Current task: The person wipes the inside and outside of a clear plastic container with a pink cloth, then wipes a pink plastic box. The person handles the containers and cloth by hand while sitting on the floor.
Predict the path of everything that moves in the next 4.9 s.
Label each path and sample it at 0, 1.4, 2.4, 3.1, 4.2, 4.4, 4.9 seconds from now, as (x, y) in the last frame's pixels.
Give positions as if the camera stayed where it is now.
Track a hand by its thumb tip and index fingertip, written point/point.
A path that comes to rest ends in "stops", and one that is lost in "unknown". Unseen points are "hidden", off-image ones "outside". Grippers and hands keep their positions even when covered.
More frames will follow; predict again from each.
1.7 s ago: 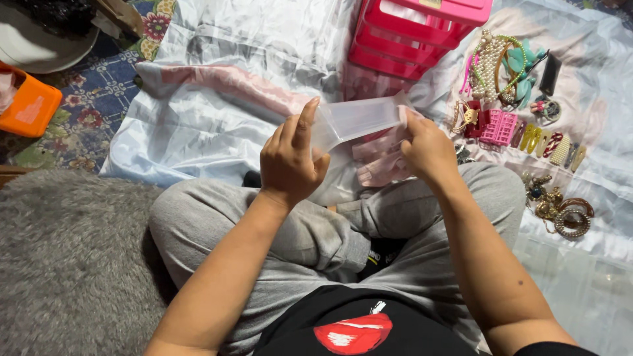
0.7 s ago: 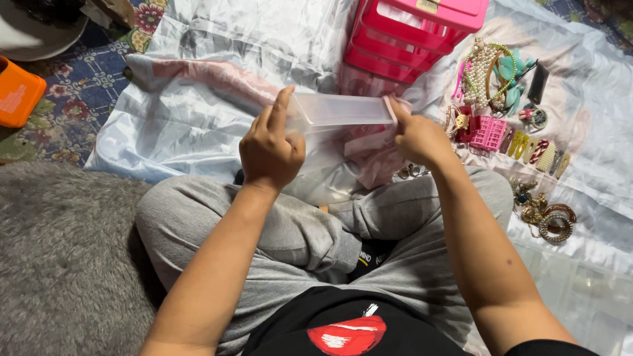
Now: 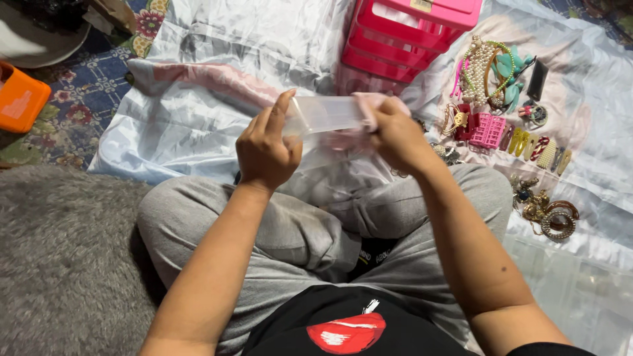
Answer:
clear plastic container: (336, 135) (293, 82) (298, 137) (298, 136) (325, 136) (314, 136) (316, 135)
pink cloth: (371, 129) (358, 158) (287, 89) (298, 94) (325, 127) stops
left hand: (285, 136)/(290, 88) (277, 74)/(282, 55) (284, 117)/(295, 115) (286, 119)/(299, 116) (271, 98)/(271, 117) (264, 96)/(272, 120) (264, 95)/(272, 120)
right hand: (364, 128)/(358, 113) (407, 149)/(414, 123) (294, 112)/(289, 77) (305, 136)/(298, 99) (301, 141)/(290, 116) (316, 121)/(313, 107) (306, 121)/(300, 98)

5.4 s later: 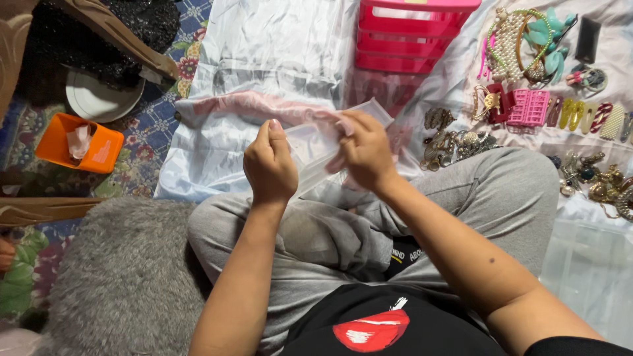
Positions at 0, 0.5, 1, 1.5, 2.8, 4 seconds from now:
clear plastic container: (324, 148) (330, 154) (323, 152) (322, 152) (310, 151) (307, 146)
pink cloth: (348, 143) (331, 152) (363, 148) (365, 150) (362, 150) (353, 150)
left hand: (273, 122)/(286, 142) (275, 121)/(283, 123) (271, 120)/(281, 139) (273, 118)/(282, 137) (273, 122)/(281, 132) (266, 116)/(275, 133)
right hand: (343, 129)/(332, 115) (315, 157)/(302, 133) (362, 117)/(353, 109) (358, 122)/(343, 105) (363, 103)/(352, 98) (355, 100)/(354, 99)

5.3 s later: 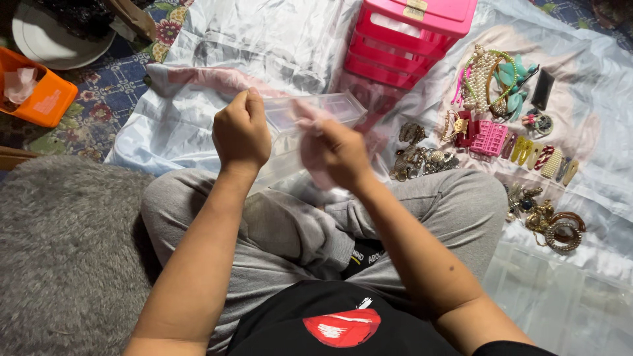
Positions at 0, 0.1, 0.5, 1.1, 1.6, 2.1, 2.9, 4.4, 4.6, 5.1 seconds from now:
clear plastic container: (297, 133) (307, 130) (298, 135) (297, 133) (293, 135) (289, 132) (291, 132) (276, 134) stops
pink cloth: (316, 146) (289, 148) (318, 154) (335, 153) (335, 158) (300, 148) (335, 157) (339, 163) stops
left hand: (253, 88)/(259, 112) (255, 87)/(260, 111) (254, 88)/(259, 112) (259, 91)/(265, 109) (249, 85)/(256, 106) (244, 84)/(254, 103) (230, 81)/(239, 101) (238, 115)/(200, 90) stops
right hand: (316, 134)/(304, 116) (292, 157)/(281, 134) (332, 129)/(327, 116) (345, 99)/(345, 101) (356, 111)/(353, 95) (303, 139)/(306, 131) (354, 118)/(357, 112) (328, 105)/(327, 102) (321, 115)/(325, 109) (318, 108)/(315, 105)

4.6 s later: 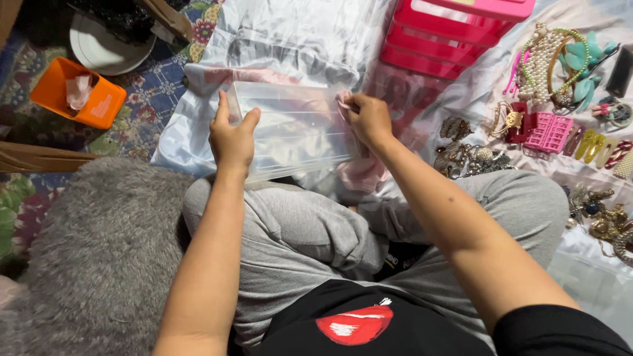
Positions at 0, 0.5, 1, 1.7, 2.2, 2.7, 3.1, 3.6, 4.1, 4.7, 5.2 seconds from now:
clear plastic container: (295, 129) (294, 127) (290, 128) (287, 129) (286, 129) (281, 130) (279, 130) (275, 131) stops
pink cloth: (362, 161) (362, 157) (366, 151) (365, 154) (363, 144) (362, 144) (369, 147) (362, 150) (362, 144) (355, 149) (355, 152)
left hand: (258, 113)/(221, 91) (256, 114)/(218, 92) (256, 115)/(218, 92) (254, 119)/(216, 93) (253, 121)/(215, 96) (251, 121)/(213, 97) (251, 121)/(212, 97) (250, 120)/(213, 96) (250, 118)/(210, 95) stops
right hand: (342, 106)/(346, 100) (339, 100)/(336, 97) (341, 100)/(341, 94) (349, 115)/(346, 116) (346, 87)/(345, 92) (338, 87)/(340, 94) (350, 105)/(352, 107) (347, 105)/(342, 107) (342, 99)/(339, 96) (336, 106)/(336, 107) (336, 101)/(335, 96)

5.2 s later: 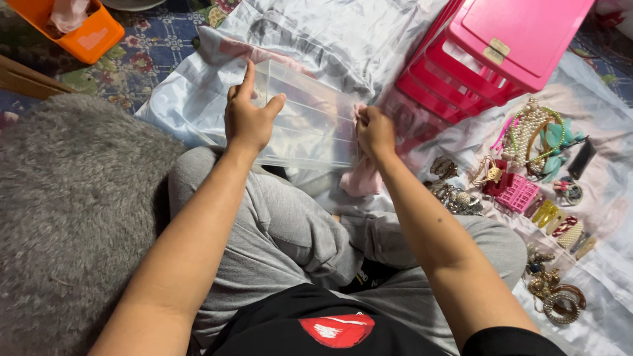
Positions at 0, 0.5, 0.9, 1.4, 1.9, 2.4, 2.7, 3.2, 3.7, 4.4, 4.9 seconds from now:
pink cloth: (362, 168) (367, 171) (363, 174) (365, 178) (365, 187) (363, 189) (362, 193) (376, 183) (359, 197) stops
left hand: (283, 100)/(249, 62) (284, 103)/(252, 64) (285, 104)/(253, 63) (287, 106)/(256, 64) (287, 107)/(256, 65) (287, 107)/(255, 65) (287, 107)/(255, 66) (289, 107)/(260, 67) (288, 105)/(259, 65) (291, 108)/(265, 66) (289, 105)/(260, 67)
right hand: (360, 115)/(360, 110) (358, 132)/(358, 133) (360, 128)/(362, 130) (363, 127)/(362, 128) (364, 145)/(364, 147) (363, 145)/(362, 146) (363, 156)/(360, 156) (395, 154)/(390, 145) (366, 180)/(362, 171) (366, 171)/(365, 171) (370, 180)/(366, 182)

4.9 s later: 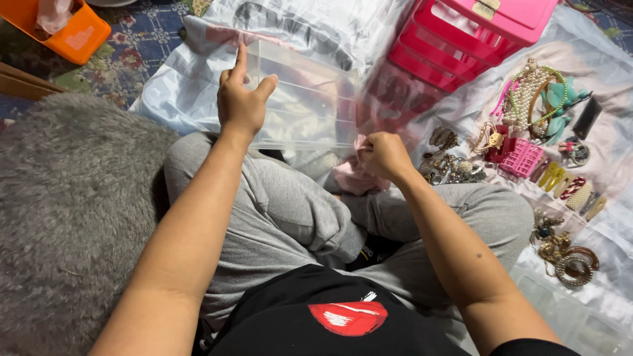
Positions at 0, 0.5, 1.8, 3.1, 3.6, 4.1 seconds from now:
clear plastic container: (301, 99) (301, 99) (309, 95) (315, 103) (324, 100) (329, 102)
pink cloth: (357, 172) (357, 172) (361, 154) (358, 155) (345, 155) (348, 117)
left hand: (275, 81)/(241, 44) (275, 81)/(241, 45) (278, 73)/(245, 42) (267, 76)/(260, 74) (277, 77)/(249, 72) (314, 78)/(322, 66)
right hand: (365, 153)/(362, 156) (363, 150)/(359, 151) (373, 129)/(375, 126) (366, 137)/(368, 131) (306, 156)/(309, 143) (329, 157)/(328, 131)

